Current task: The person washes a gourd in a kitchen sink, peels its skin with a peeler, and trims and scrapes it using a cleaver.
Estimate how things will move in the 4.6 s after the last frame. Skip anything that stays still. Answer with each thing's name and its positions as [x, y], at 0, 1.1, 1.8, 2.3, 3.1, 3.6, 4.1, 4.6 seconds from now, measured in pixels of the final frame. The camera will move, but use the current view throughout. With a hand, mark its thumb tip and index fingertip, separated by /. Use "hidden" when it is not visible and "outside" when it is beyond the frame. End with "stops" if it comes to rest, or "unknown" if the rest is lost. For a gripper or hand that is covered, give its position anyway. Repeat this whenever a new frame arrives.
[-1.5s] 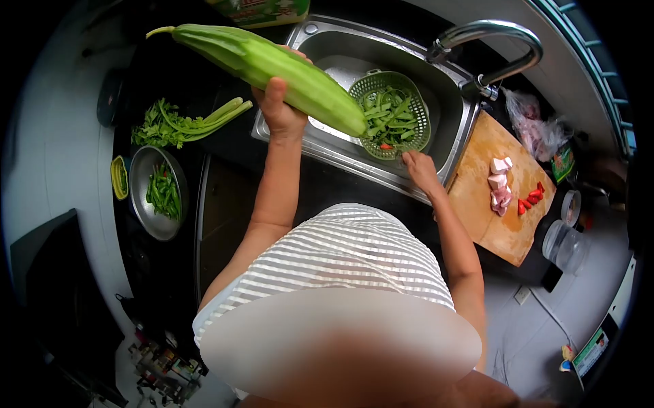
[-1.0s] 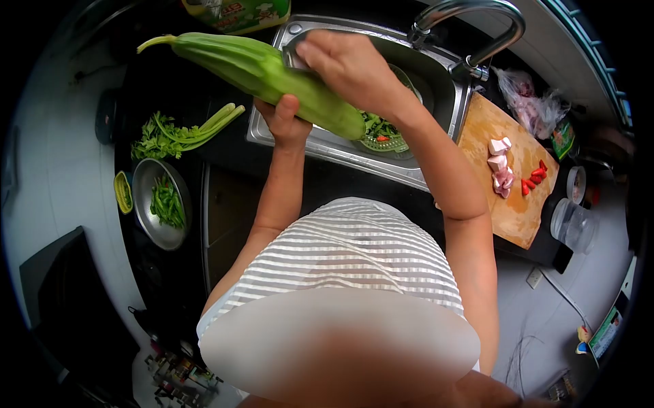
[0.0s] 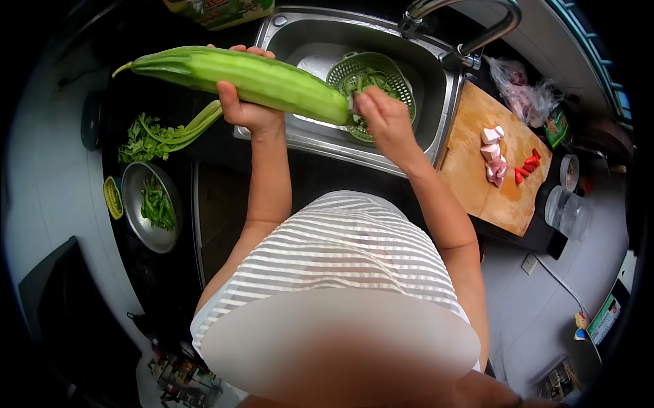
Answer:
long green gourd: [243, 78] [295, 84] [273, 75] [257, 79] [252, 86] [277, 73] [255, 77] [249, 84]
small metal peeler: [353, 103] [314, 69] [325, 77] [367, 121] [273, 74] [371, 131] [349, 106] [344, 106]
left hand: [215, 86]/[216, 47] [299, 87]/[287, 60] [269, 75]/[273, 48] [224, 79]/[248, 50] [277, 107]/[269, 59] [277, 72]/[268, 49] [237, 75]/[238, 44] [206, 86]/[217, 51]
right hand: [369, 99]/[368, 109] [317, 61]/[325, 69] [337, 77]/[341, 84] [372, 103]/[364, 117] [279, 65]/[295, 70] [377, 129]/[379, 133] [354, 103]/[359, 108] [352, 104]/[356, 113]

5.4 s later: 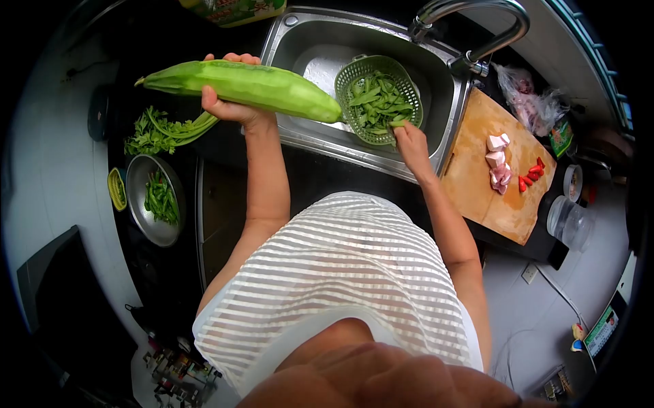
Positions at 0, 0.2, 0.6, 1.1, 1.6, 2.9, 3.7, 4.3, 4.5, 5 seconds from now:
long green gourd: [247, 86] [269, 86] [315, 111] [321, 89] [267, 74] [315, 158] [314, 163] [304, 158] [310, 155] [307, 160]
small metal peeler: [394, 128] [394, 123] [399, 120] [349, 69] [405, 136] [343, 126] [395, 118] [415, 115] [375, 123] [391, 122]
left hand: [204, 87]/[213, 56] [222, 81]/[240, 56] [269, 85]/[307, 74] [307, 93]/[328, 69] [261, 75]/[262, 57] [332, 136]/[353, 122] [329, 168]/[339, 131] [315, 168]/[317, 146] [316, 164]/[314, 145] [315, 171]/[314, 156]
right hand: [395, 128]/[391, 130] [393, 123]/[388, 128] [400, 118]/[398, 123] [355, 60]/[357, 67] [406, 128]/[409, 132] [348, 118]/[355, 114] [394, 113]/[393, 112] [415, 116]/[414, 113] [376, 117]/[379, 117] [391, 117]/[396, 117]

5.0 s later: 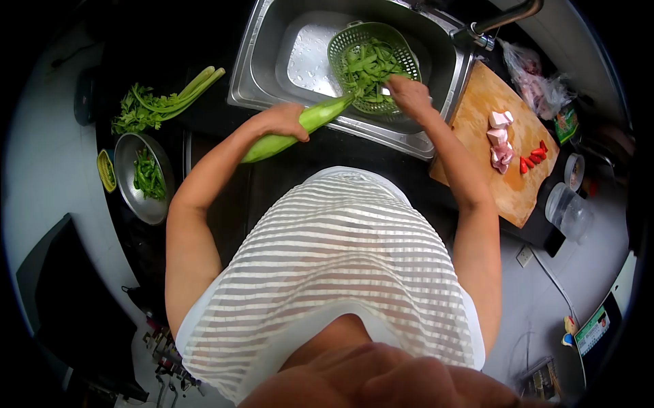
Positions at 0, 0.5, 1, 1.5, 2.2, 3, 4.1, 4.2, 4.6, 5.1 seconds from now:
long green gourd: [296, 129] [303, 120] [303, 126] [307, 127] [321, 125] [313, 127] [315, 128] [315, 129] [315, 130] [324, 130]
small metal peeler: [387, 90] [412, 85] [410, 84] [372, 92] [403, 83] [404, 85] [396, 89] [414, 76] [361, 103] [388, 96]
left hand: [305, 140]/[304, 124] [307, 135]/[301, 115] [314, 138]/[307, 116] [320, 130]/[320, 115] [331, 137]/[323, 109] [324, 138]/[320, 112] [323, 134]/[320, 114] [326, 137]/[322, 117] [324, 136]/[321, 116] [335, 141]/[328, 114]
right hand: [387, 85]/[393, 85] [415, 82]/[419, 82] [409, 85]/[412, 84] [373, 90]/[375, 89] [399, 78]/[401, 84] [402, 79]/[408, 78] [397, 87]/[398, 85] [411, 77]/[417, 75] [358, 101]/[365, 98] [385, 87]/[394, 87]

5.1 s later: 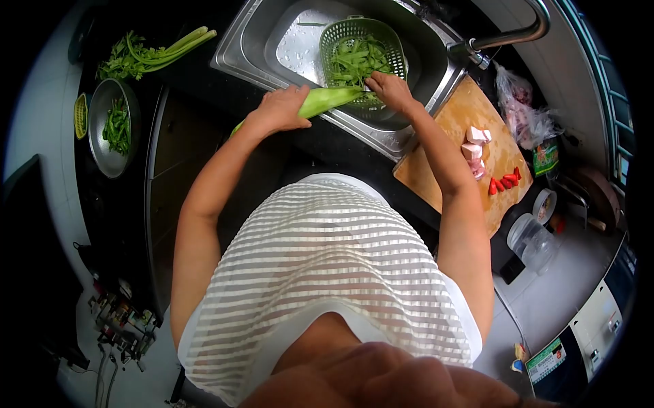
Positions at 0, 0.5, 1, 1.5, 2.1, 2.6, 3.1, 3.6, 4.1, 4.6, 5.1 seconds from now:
long green gourd: [296, 107] [286, 104] [293, 104] [298, 104] [343, 86] [358, 86] [298, 101] [290, 110] [298, 116] [290, 111] [281, 111]
small metal peeler: [369, 90] [417, 64] [386, 73] [372, 79] [364, 112] [425, 108] [373, 85] [363, 93] [388, 79] [331, 93] [359, 79]
left hand: [305, 121]/[304, 92] [285, 124]/[284, 94] [290, 124]/[287, 93] [299, 124]/[294, 97] [332, 84]/[357, 85] [358, 101]/[363, 86] [298, 113]/[300, 91] [290, 122]/[292, 100] [285, 132]/[289, 106] [286, 115]/[294, 97] [272, 117]/[281, 98]
right hand: [368, 80]/[377, 83] [417, 63]/[416, 71] [383, 69]/[386, 79] [377, 69]/[364, 76] [367, 111]/[365, 118] [419, 105]/[412, 106] [374, 79]/[372, 75] [367, 92]/[368, 90] [380, 78]/[386, 77] [331, 84]/[335, 85] [354, 71]/[359, 71]

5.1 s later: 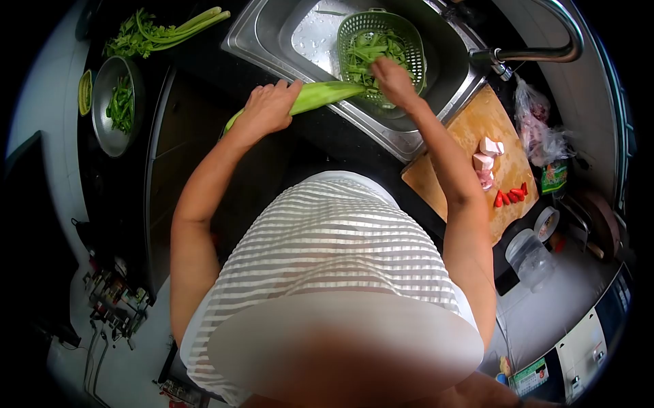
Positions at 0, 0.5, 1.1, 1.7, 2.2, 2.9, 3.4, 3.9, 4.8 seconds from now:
long green gourd: [292, 101] [293, 102] [297, 103] [300, 106] [296, 108] [297, 107] [289, 106] [285, 108] [250, 62]
small metal peeler: [376, 75] [416, 75] [422, 82] [411, 81] [416, 94] [339, 90] [338, 91] [343, 85] [402, 66]
left hand: [283, 106]/[293, 88] [284, 108]/[297, 88] [290, 115]/[300, 90] [289, 119]/[299, 96] [292, 120]/[303, 91] [290, 120]/[302, 93] [279, 117]/[302, 89] [276, 115]/[299, 92] [256, 80]/[265, 58]
right hand: [372, 66]/[377, 67] [417, 74]/[416, 72] [418, 79]/[418, 78] [410, 79]/[415, 80] [418, 95]/[420, 93] [346, 82]/[350, 82] [336, 84]/[346, 84] [341, 79]/[350, 81] [395, 63]/[397, 72]

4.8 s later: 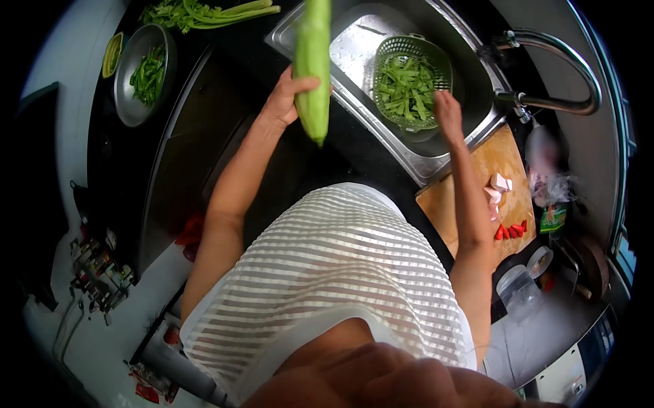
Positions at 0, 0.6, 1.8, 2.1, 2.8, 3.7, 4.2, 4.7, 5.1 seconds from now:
long green gourd: [313, 63] [351, 45] [303, 53] [299, 49] [312, 45] [286, 37] [265, 33] [240, 36] [305, 20]
small metal peeler: [437, 98] [430, 95] [402, 130] [408, 136] [459, 93] hidden hidden hidden hidden
left hand: [317, 81]/[325, 63] [335, 51]/[368, 35] [287, 64]/[317, 53] [283, 61]/[313, 51] [298, 59]/[325, 52] [268, 57]/[302, 45] [247, 54]/[283, 39] [221, 63]/[259, 40] [276, 30]/[320, 30]
right hand: [432, 93]/[432, 102] [431, 98]/[430, 96] [400, 133]/[402, 131] [408, 143]/[407, 145] [454, 95]/[456, 92] [362, 42]/[363, 40] [378, 58]/[376, 49] [306, 37]/[311, 27] [414, 94]/[425, 94]

